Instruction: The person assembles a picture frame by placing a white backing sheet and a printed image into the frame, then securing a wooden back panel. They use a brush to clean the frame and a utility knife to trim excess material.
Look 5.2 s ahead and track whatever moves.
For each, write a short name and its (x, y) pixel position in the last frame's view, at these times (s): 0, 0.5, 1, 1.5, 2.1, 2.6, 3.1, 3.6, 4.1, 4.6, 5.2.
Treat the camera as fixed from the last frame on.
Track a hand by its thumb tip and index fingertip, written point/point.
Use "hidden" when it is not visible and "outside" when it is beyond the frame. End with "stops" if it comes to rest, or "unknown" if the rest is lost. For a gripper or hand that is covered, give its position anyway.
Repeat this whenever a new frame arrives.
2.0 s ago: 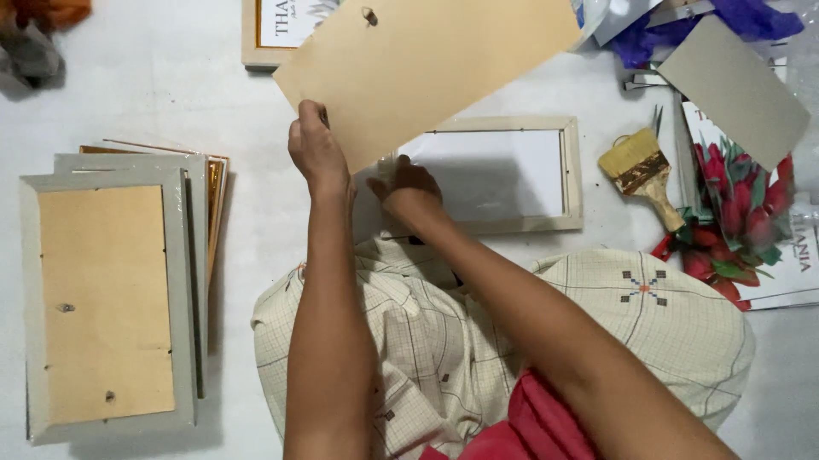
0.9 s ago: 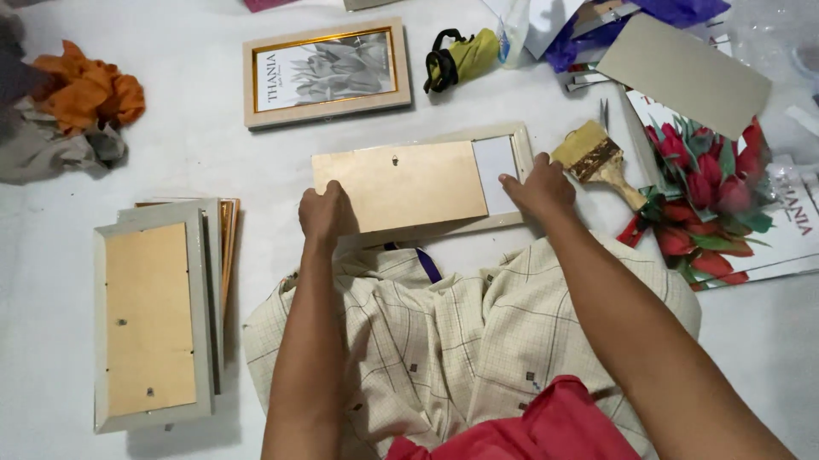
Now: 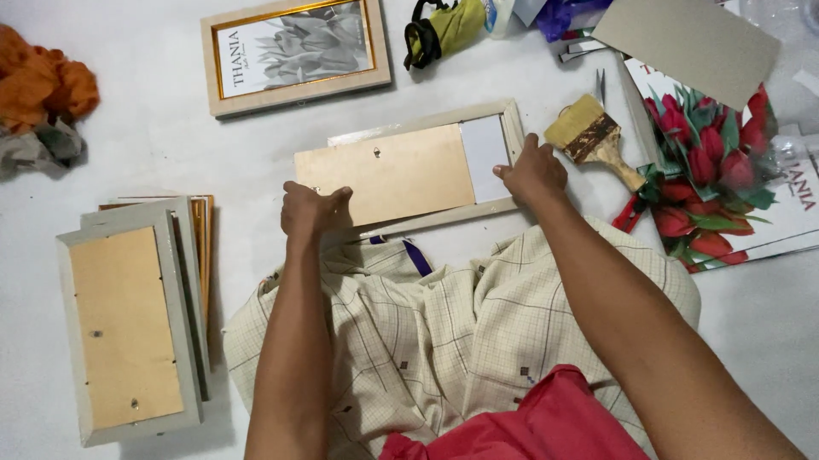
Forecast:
tan backing board with metal hangers: (385, 178) (395, 175) (399, 176) (405, 175) (404, 175) (407, 173) (418, 171) (424, 172) stops
left hand: (346, 187)/(299, 192) (362, 188)/(313, 193) (369, 189)/(320, 193) (343, 195)/(327, 201) (342, 192)/(320, 187) (347, 192)/(323, 183) (352, 192)/(330, 182) (339, 188)/(332, 173) (366, 233)/(343, 175) (360, 213)/(350, 182) (371, 219)/(348, 182)
right hand: (500, 166)/(528, 147) (497, 167)/(526, 149) (480, 175)/(523, 151) (487, 174)/(525, 150) (500, 171)/(524, 153) (498, 171)/(522, 152) (490, 176)/(523, 151) (497, 174)/(523, 152) (497, 173)/(523, 151) (497, 173)/(524, 152) (483, 185)/(523, 153)

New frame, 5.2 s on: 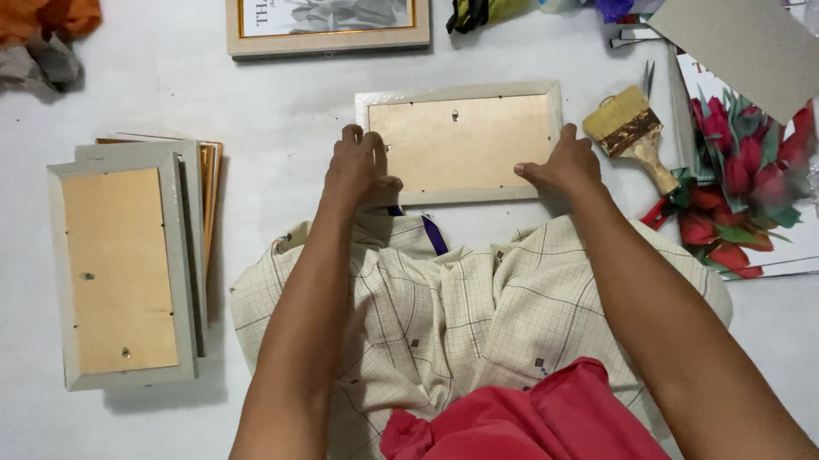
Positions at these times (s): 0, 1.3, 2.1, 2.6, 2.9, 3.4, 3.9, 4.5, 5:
tan backing board with metal hangers: (459, 144) (457, 134) (461, 136) (467, 142) (468, 137) (472, 128) (484, 120) (472, 129) (496, 128)
beige picture frame with gold trim: (459, 144) (457, 134) (461, 136) (467, 142) (468, 137) (472, 128) (483, 116) (472, 124) (515, 119)
left hand: (397, 186)/(377, 144) (392, 161)/(375, 158) (376, 156)/(356, 151) (373, 143)/(370, 145) (380, 138)/(373, 135) (389, 141)/(384, 120) (389, 146)/(383, 117) (385, 151)/(384, 120) (369, 125)/(354, 74)
right hand: (519, 163)/(565, 134) (549, 159)/(549, 131) (558, 150)/(571, 129) (549, 144)/(565, 170) (550, 142)/(565, 166) (553, 136)/(569, 165) (571, 99)/(608, 41) (538, 118)/(552, 72) (584, 133)/(585, 119)

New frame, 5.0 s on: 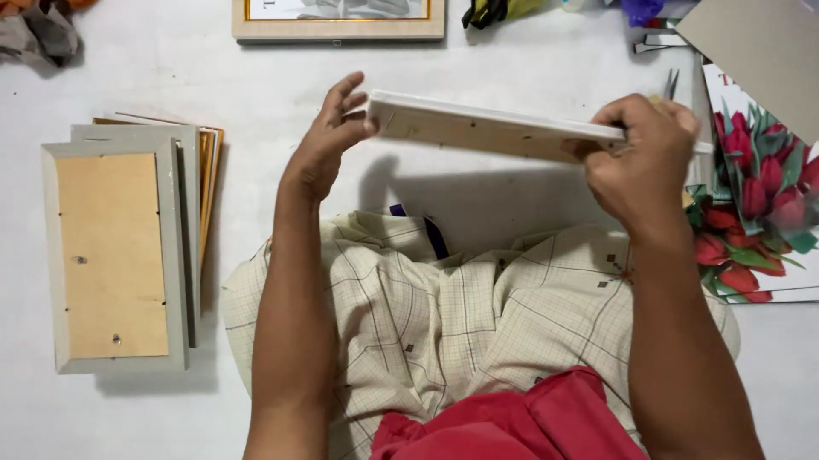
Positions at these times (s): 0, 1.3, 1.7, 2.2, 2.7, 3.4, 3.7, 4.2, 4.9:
beige picture frame with gold trim: (525, 129) (448, 104) (431, 96) (443, 109) (455, 105) (436, 87) (437, 100) (452, 99) (287, 118)
wide wooden paintbrush: hidden (649, 131) (627, 94) (456, 121) (472, 63) (528, 83) (605, 65) (601, 27) (582, 143)
left hand: (378, 128)/(365, 74) (359, 120)/(362, 120) (354, 110)/(354, 112) (369, 123)/(363, 115) (372, 126)/(372, 117) (362, 114)/(358, 104) (360, 121)/(357, 113) (363, 121)/(359, 111) (125, 261)/(125, 244)
right hand: (593, 148)/(596, 134) (683, 174)/(699, 168) (690, 101)/(659, 82) (509, 100)/(502, 98) (540, 57)/(527, 66) (599, 75)/(588, 65) (623, 64)/(617, 57) (663, 40)/(669, 30) (339, 122)/(355, 111)

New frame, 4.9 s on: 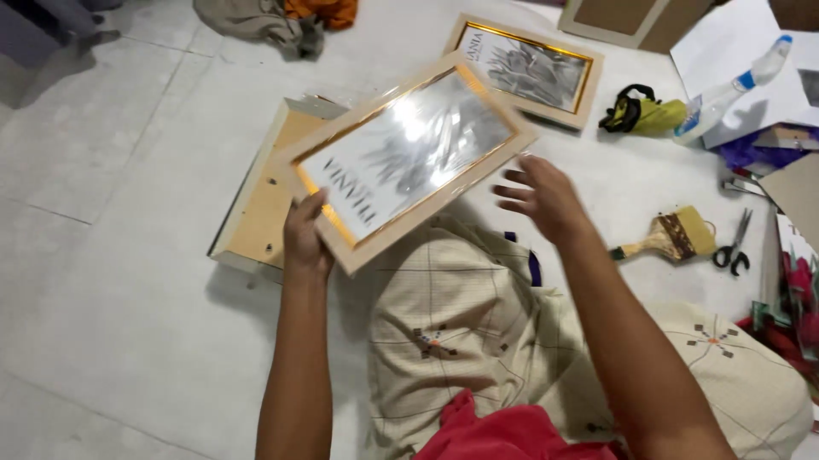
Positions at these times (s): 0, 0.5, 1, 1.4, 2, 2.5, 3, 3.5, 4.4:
beige picture frame with gold trim: (403, 160) (281, 220) (289, 215) (280, 215) stops
beige picture frame with gold trim: (525, 69) (525, 69) (525, 69) (525, 69) (525, 69) (519, 75) (519, 75) (526, 77) (627, 182)
wide wooden paintbrush: (672, 236) (672, 236) (672, 236) (672, 236) (668, 226) (725, 260) stops
left hand: (325, 195)/(325, 185) (211, 285)/(207, 273) (228, 280)/(237, 279) (236, 255)/(189, 257) (463, 98)/(429, 79) (455, 101)/(441, 97) (442, 86)/(416, 88) (435, 70)/(424, 82) (522, 166)/(506, 138)
right hand: (521, 155)/(517, 157) (363, 177)/(368, 174) (368, 179)/(370, 175) (426, 169)/(439, 168) (601, 239)/(604, 244) (608, 171)/(605, 177) (574, 130)/(572, 138) (593, 120)/(590, 122) (775, 214)/(754, 178)

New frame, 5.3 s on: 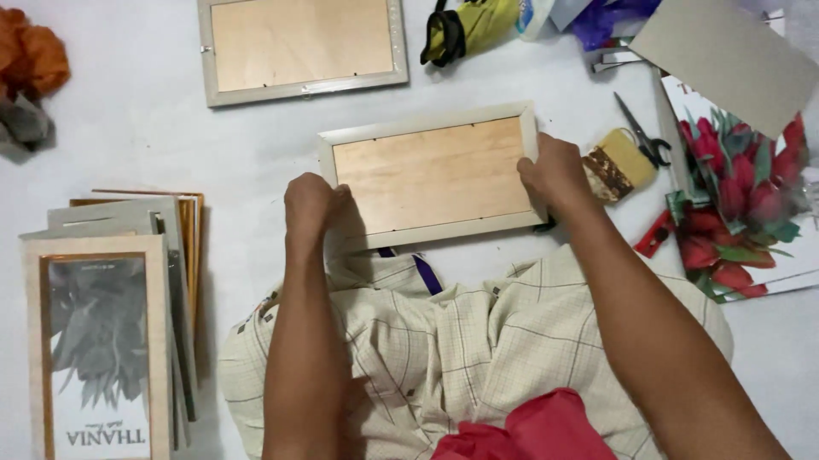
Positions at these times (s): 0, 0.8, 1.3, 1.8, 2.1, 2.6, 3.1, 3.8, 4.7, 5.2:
beige picture frame with gold trim: (433, 176) (423, 176) (417, 173) (423, 170) (422, 169) (420, 172) (420, 168) (415, 171) (404, 167) (404, 167)
red utility knife: (655, 234) (655, 234) (655, 234) (655, 234) (655, 234) (655, 234) (655, 234) (609, 227) (505, 122) (513, 185)
left hand: (345, 192)/(325, 204) (331, 189)/(316, 193) (319, 199)/(326, 205) (332, 203)/(337, 213) (343, 198)/(336, 198) (347, 198)/(325, 201) (355, 196)/(331, 207) (333, 171)/(308, 171) (371, 166)/(349, 149) (359, 173)/(327, 155)
right hand: (524, 165)/(537, 148) (515, 161)/(527, 139) (520, 169)/(515, 158) (517, 168)/(511, 161) (516, 168)/(509, 164) (515, 169)/(508, 167) (525, 168)/(522, 167) (606, 202)/(655, 194) (518, 133)/(531, 142) (516, 164)/(515, 177)

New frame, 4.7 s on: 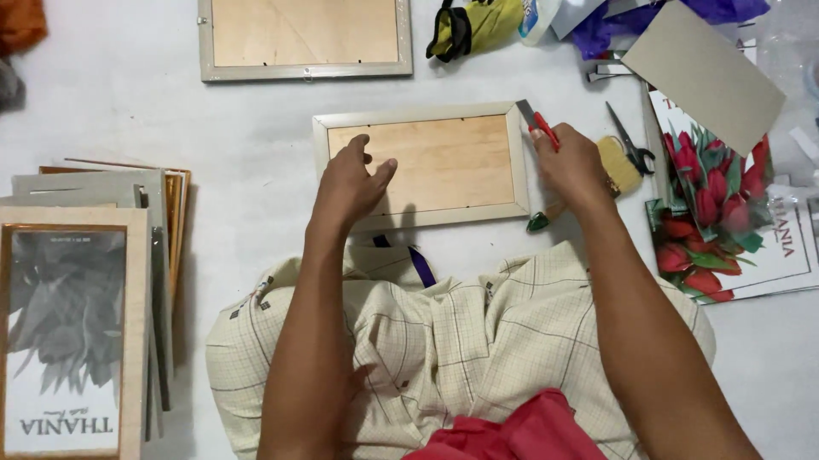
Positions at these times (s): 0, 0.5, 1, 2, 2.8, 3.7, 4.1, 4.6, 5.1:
red utility knife: (543, 129) (550, 195) (542, 232) (550, 228) (551, 237) (546, 236) (544, 238) (551, 238) (550, 228)
left hand: (387, 162)/(361, 141) (368, 167)/(333, 146) (358, 166)/(323, 149) (436, 204)/(435, 155) (459, 216)/(466, 207) (434, 175)/(418, 131) (420, 179)/(394, 128) (378, 178)/(323, 146) (381, 186)/(324, 147)
right hand: (534, 138)/(543, 149) (531, 170)/(527, 182) (524, 202)/(533, 198) (531, 199)/(535, 197) (527, 196)/(532, 200) (521, 197)/(527, 204) (522, 196)/(531, 199) (528, 200)/(528, 202) (528, 201)/(529, 199)

